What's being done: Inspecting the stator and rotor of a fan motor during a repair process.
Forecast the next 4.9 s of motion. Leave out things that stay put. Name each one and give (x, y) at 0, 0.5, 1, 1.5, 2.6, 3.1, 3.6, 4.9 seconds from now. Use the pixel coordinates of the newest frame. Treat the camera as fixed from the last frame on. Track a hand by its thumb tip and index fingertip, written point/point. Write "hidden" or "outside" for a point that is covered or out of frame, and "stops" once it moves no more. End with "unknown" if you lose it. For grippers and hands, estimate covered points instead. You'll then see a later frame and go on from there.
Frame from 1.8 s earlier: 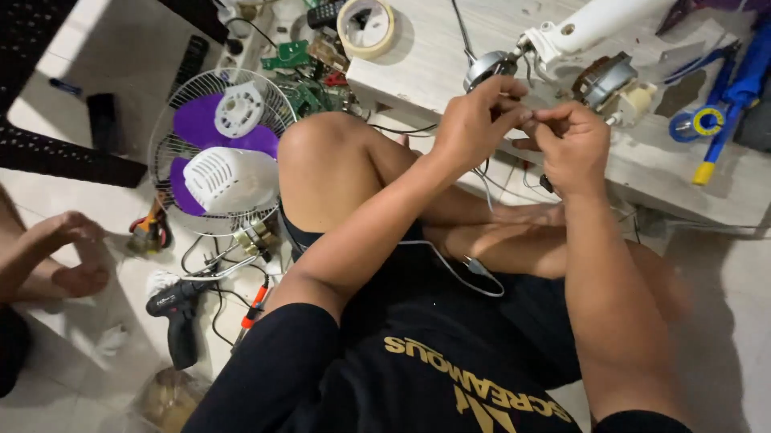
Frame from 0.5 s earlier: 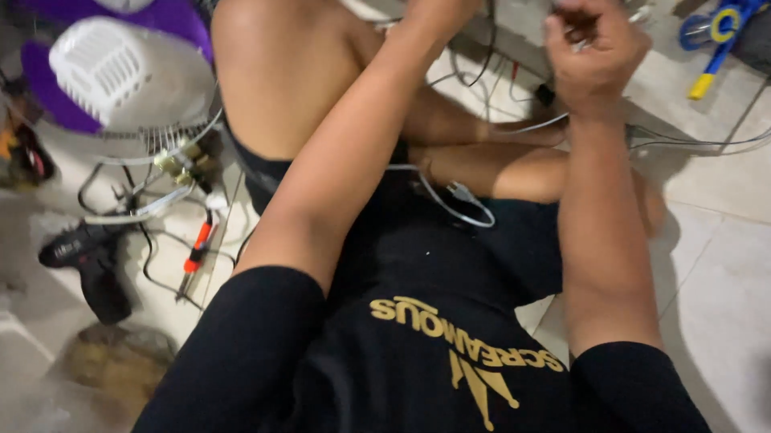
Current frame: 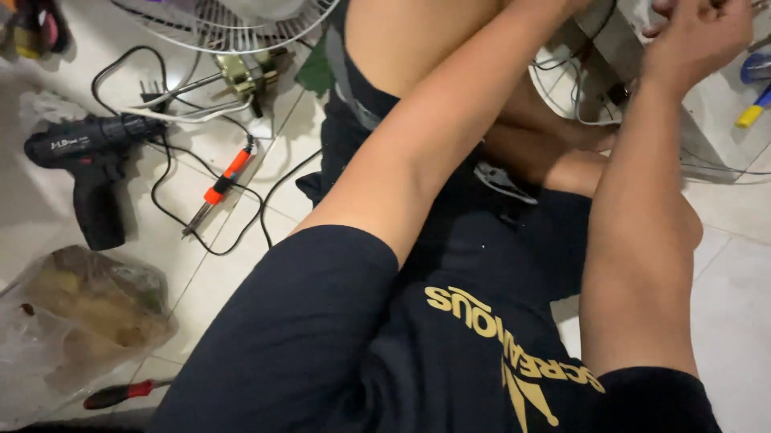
beige cloth rag: hidden hidden hidden hidden outside (643, 50) outside (759, 18)
grey power cord: (506, 186) (531, 122) (556, 55) (525, 21) stops
right hand: outside outside (581, 94)/(580, 94) (620, 170)/(618, 153) outside outside outside outside

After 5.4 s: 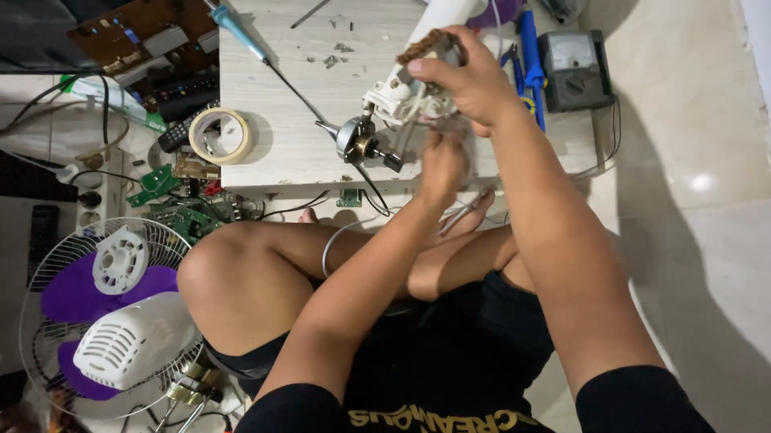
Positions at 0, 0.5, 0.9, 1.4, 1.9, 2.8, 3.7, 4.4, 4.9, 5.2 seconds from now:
beige cloth rag: (451, 142) (453, 151) (460, 160) (439, 80) stops
copper-wound stator: (426, 48) (447, 96) (456, 116) (458, 113) (450, 100) stops
metal motor end cover with white gearbox: (453, 55) (468, 116) (470, 124) (467, 115) (470, 113) (470, 113) (469, 104) (537, 91) (511, 116) (481, 120)
left hand: (449, 137)/(456, 132) (431, 144)/(423, 135) (436, 151)/(432, 134) (449, 172)/(449, 157) (316, 105)/(314, 86) (349, 141)/(345, 116) (329, 139)/(320, 112) (326, 133)/(319, 108) (345, 134)/(338, 113) (387, 156)/(373, 125)
right hand: (419, 72)/(429, 36) (440, 91)/(453, 95) (435, 115)/(469, 122) (443, 106)/(467, 92) (468, 61)/(494, 45) (485, 175)/(483, 153) (457, 130)/(475, 75) (545, 112)/(550, 62) (564, 107)/(497, 82) (527, 110)/(460, 84)

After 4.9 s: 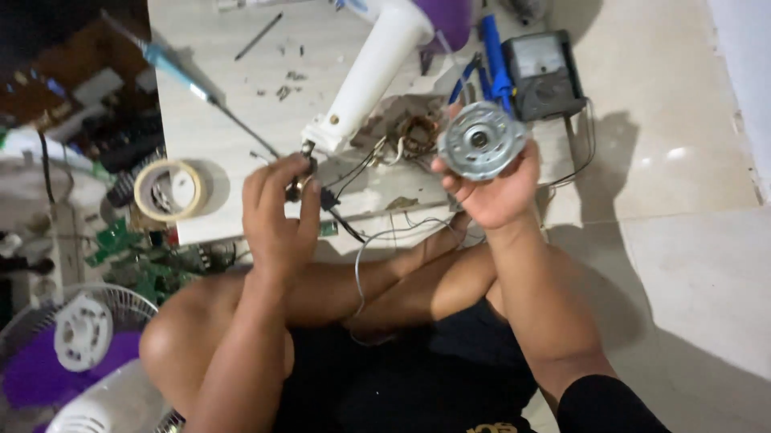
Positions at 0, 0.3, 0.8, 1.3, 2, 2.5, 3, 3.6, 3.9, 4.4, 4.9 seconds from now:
copper-wound stator: (417, 135) (417, 135) (417, 135) (417, 135) (417, 135) (417, 135) (422, 138) (429, 143) (427, 145) (444, 141) (462, 137)
metal motor end cover with white gearbox: (481, 141) (453, 149) (385, 199) (244, 13) (266, 42) (335, 47) stops
grey power cord: (360, 259) (360, 259) (360, 259) (471, 130) (471, 83) (429, 164) (390, 215) hidden hidden hidden hidden
left hand: (317, 180)/(308, 162) (362, 197)/(344, 170) (395, 219)/(358, 157) (277, 39)/(238, 27) (283, 60)/(230, 30) (339, 153)/(334, 138) (390, 204)/(392, 192) (432, 200)/(426, 182) (413, 192)/(410, 172) (512, 202)/(514, 196) (436, 167)/(444, 159)
right hand: (530, 131)/(464, 109) (495, 138)/(427, 115) (400, 217)/(394, 143) (488, 104)/(499, 80) (472, 122)/(463, 109) (444, 154)/(440, 145) (420, 183)/(428, 175) (442, 174)/(439, 117) (427, 165)/(429, 118) (306, 181)/(282, 129) unknown

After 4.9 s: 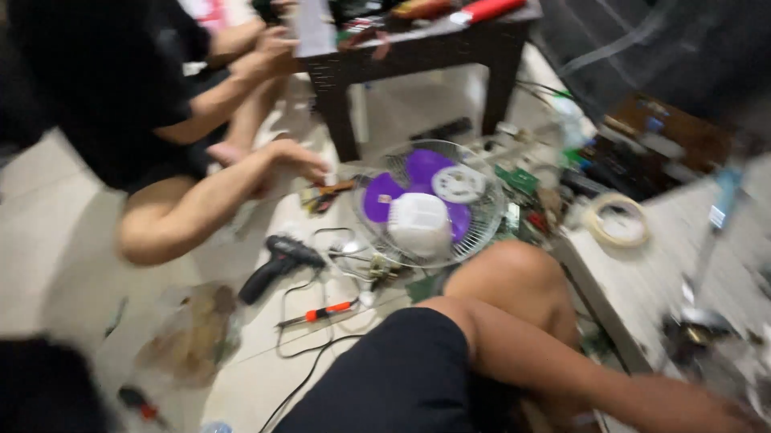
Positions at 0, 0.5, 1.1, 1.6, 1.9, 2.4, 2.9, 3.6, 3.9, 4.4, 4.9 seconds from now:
left hand: (719, 431)/outside outside outside outside outside outside outside outside outside outside outside

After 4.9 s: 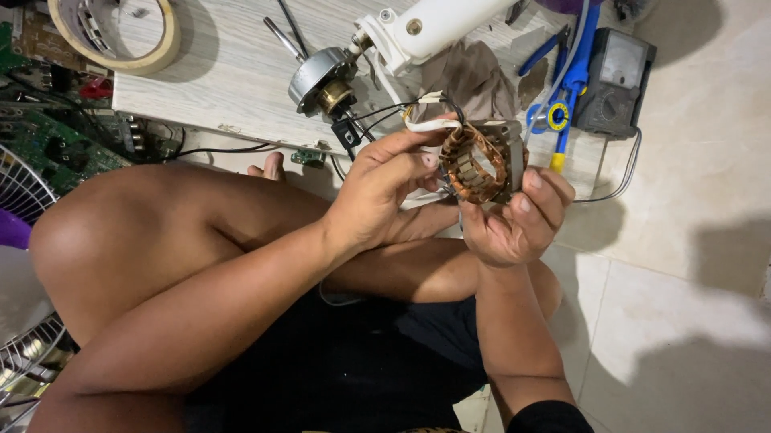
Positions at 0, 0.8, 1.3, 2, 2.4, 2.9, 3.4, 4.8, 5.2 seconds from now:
copper-wound stator: (481, 161) (495, 153) (509, 148) (500, 152) (500, 153) (499, 151) (492, 153) (479, 140) (477, 135)
left hand: (438, 162)/(455, 123) (455, 167)/(452, 128) (454, 158)/(456, 137) (461, 164)/(457, 149) (459, 168)/(452, 157) (450, 162)/(451, 160) (456, 171)/(458, 129) (429, 133)/(461, 135) (427, 129)/(469, 145)
right hand: (467, 201)/(521, 200) (463, 188)/(551, 168) (475, 191)/(565, 143) (507, 190)/(541, 132) (520, 188)/(534, 138) (522, 192)/(534, 148) (511, 188)/(531, 148) (513, 175)/(537, 150) (507, 171)/(533, 144)

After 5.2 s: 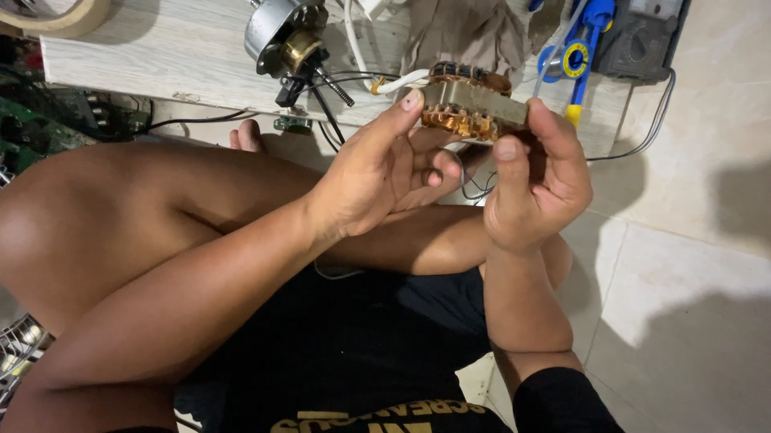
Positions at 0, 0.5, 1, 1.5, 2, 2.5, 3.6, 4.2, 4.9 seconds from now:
copper-wound stator: (471, 103) (473, 101) (475, 104) (474, 111) (469, 110) (473, 114) (476, 141) (474, 154) (476, 147)
left hand: (410, 100)/(462, 115) (412, 100)/(467, 121) (414, 107)/(459, 125) (423, 133)/(432, 96) (433, 149)/(416, 84) (439, 160)/(425, 92) (421, 169)/(461, 91) (424, 178)/(477, 92) (433, 172)/(445, 101)
right hand: (507, 144)/(537, 111) (514, 138)/(538, 105) (517, 141)/(540, 105) (519, 166)/(531, 94) (486, 158)/(517, 76) (478, 169)/(528, 86) (460, 194)/(536, 147) (456, 205)/(528, 176) (462, 197)/(539, 157)

